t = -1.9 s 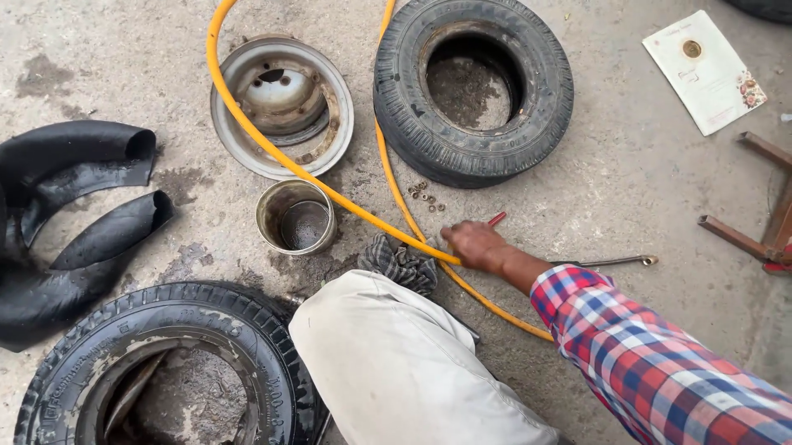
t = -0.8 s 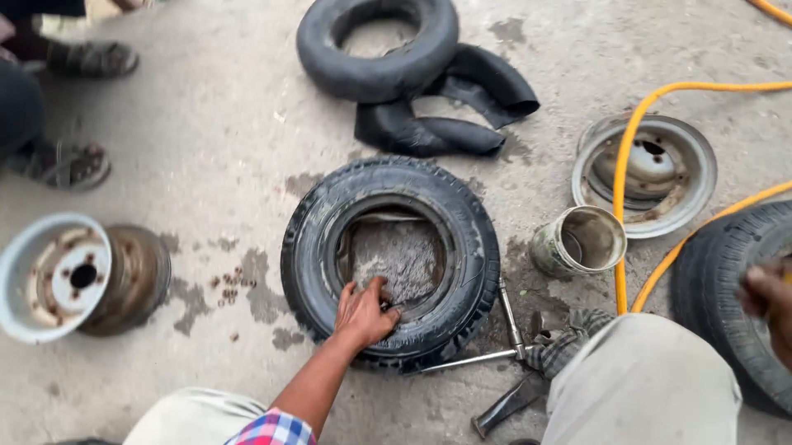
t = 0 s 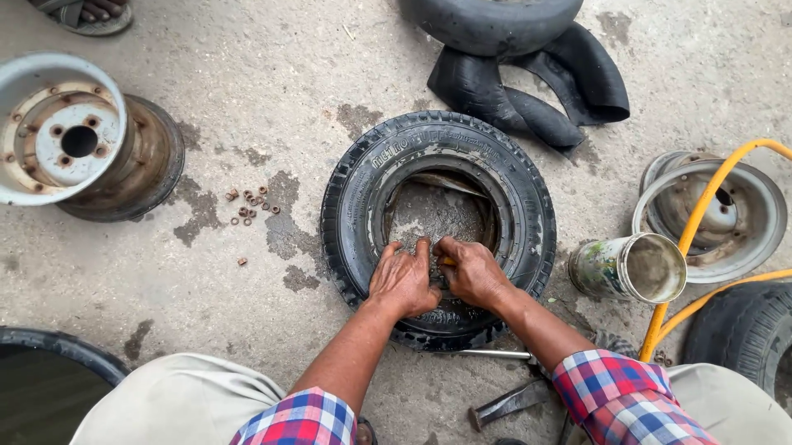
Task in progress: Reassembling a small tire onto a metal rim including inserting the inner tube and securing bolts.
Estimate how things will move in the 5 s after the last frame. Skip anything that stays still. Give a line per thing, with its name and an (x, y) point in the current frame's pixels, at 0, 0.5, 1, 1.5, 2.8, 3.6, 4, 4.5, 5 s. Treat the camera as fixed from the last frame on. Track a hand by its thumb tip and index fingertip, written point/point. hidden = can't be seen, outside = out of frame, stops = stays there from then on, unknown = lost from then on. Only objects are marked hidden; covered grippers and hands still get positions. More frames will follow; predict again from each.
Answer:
small yellow valve tool: (445, 261) (439, 263) (458, 233) (443, 243) hidden hidden (431, 266) (434, 264) (442, 263)
left hand: (432, 294)/(422, 242) (426, 295)/(421, 240) (424, 279)/(420, 268) (423, 281)/(418, 278) (432, 275)/(427, 277) (425, 270)/(418, 271) (428, 270)/(416, 274) (427, 275)/(420, 275) (431, 276)/(422, 277)
right hand: (445, 270)/(439, 254) (438, 271)/(432, 257) (451, 247)/(449, 228) (437, 254)/(439, 237) (436, 258)/(446, 250) (431, 251)/(446, 250) (428, 255)/(440, 246) (437, 255)/(446, 258) (430, 264)/(446, 252)

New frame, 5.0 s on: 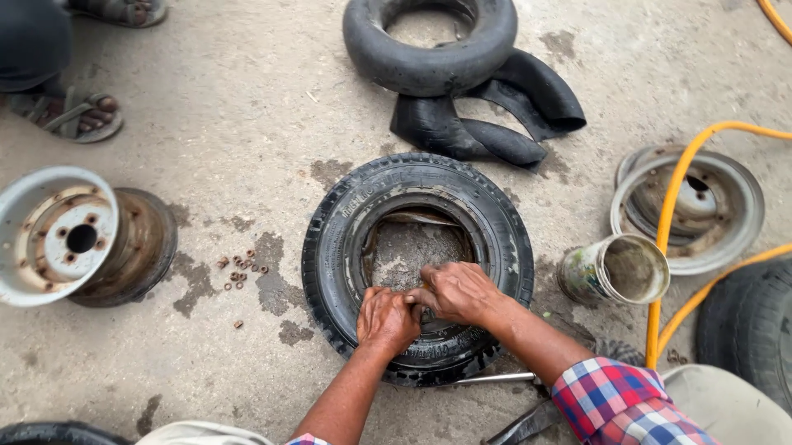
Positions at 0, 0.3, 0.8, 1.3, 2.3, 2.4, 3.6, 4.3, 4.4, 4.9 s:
small yellow valve tool: (427, 294) (431, 292) (438, 290) (435, 291) (583, 215) (736, 286) hidden hidden hidden hidden
yellow air hose with metal inflator: (666, 220) (666, 220) (666, 220) (666, 220) (666, 220) (666, 220) (765, 156) outside outside (585, 75)
left hand: (419, 308)/(412, 311) (427, 306)/(423, 302) (422, 314)/(412, 308) (423, 319)/(416, 308) (435, 317)/(430, 313) (426, 324)/(420, 313) (432, 344)/(427, 286) (437, 334)/(430, 277) (436, 335)/(427, 277) (436, 332)/(427, 284)
right hand: (413, 297)/(429, 282) (432, 290)/(440, 289) (434, 303)/(424, 286) (435, 302)/(426, 288) (568, 228)/(565, 203) (708, 300)/(715, 283) (775, 425)/(775, 431) outside outside (540, 100)/(585, 62)

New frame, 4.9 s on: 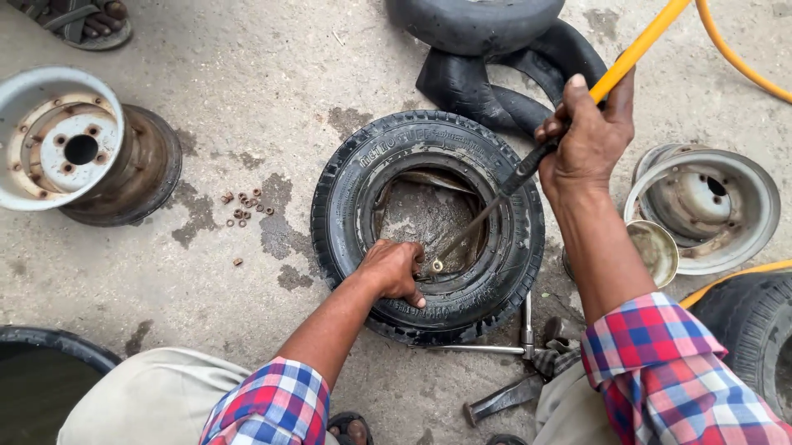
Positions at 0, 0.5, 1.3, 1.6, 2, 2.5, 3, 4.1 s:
yellow air hose with metal inflator: (619, 69) (612, 77) (612, 81) (613, 81) (609, 84) (594, 88) (643, 108) (646, 100)
left hand: (421, 308)/(420, 259) (421, 307)/(418, 263) (421, 307)/(418, 263) (421, 307)/(419, 263) (422, 306)/(419, 267) (421, 334)/(421, 252) (415, 329)/(411, 265) (416, 337)/(414, 273)
right hand: (575, 82)/(631, 48) (566, 90)/(617, 60) (566, 93)/(620, 61) (565, 91)/(621, 60) (560, 93)/(612, 63) (535, 101)/(548, 111) (566, 125)/(579, 140) (556, 128)/(570, 140)

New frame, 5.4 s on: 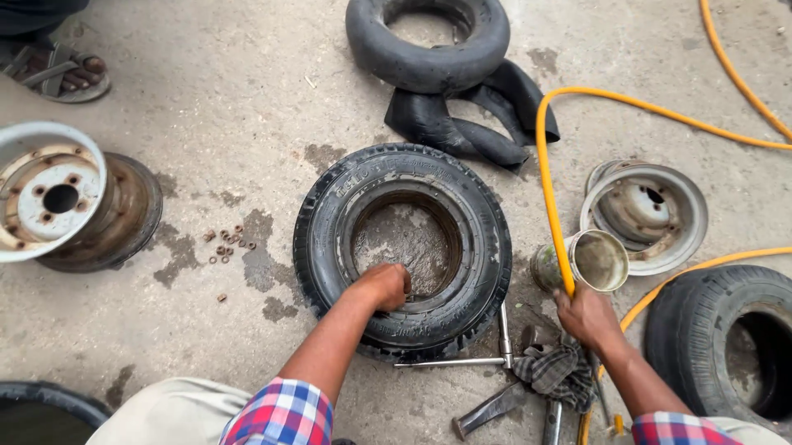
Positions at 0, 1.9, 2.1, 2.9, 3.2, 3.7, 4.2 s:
yellow air hose with metal inflator: (549, 198) hidden (547, 243) (554, 208) stops

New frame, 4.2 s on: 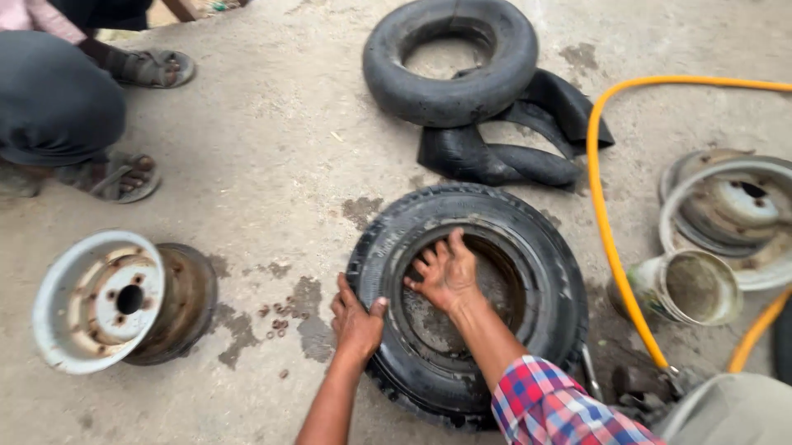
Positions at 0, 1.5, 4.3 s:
left hand: (384, 300)/(335, 275) (404, 307)/(334, 273) (406, 362)/(395, 328)
right hand: (454, 226)/(430, 235) (473, 295)/(491, 289) (451, 363)/(431, 319)

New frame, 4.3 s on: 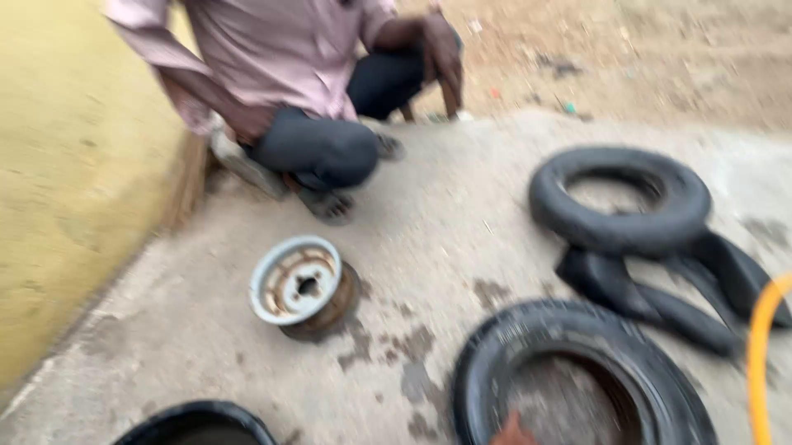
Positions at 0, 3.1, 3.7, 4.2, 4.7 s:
silver ring-shaped rim half: (296, 281) (437, 247) (431, 173) (423, 222) (545, 399)
left hand: (493, 438)/(490, 401) (434, 276)/(438, 279) (441, 231)/(448, 224) (438, 241)/(436, 233) outside

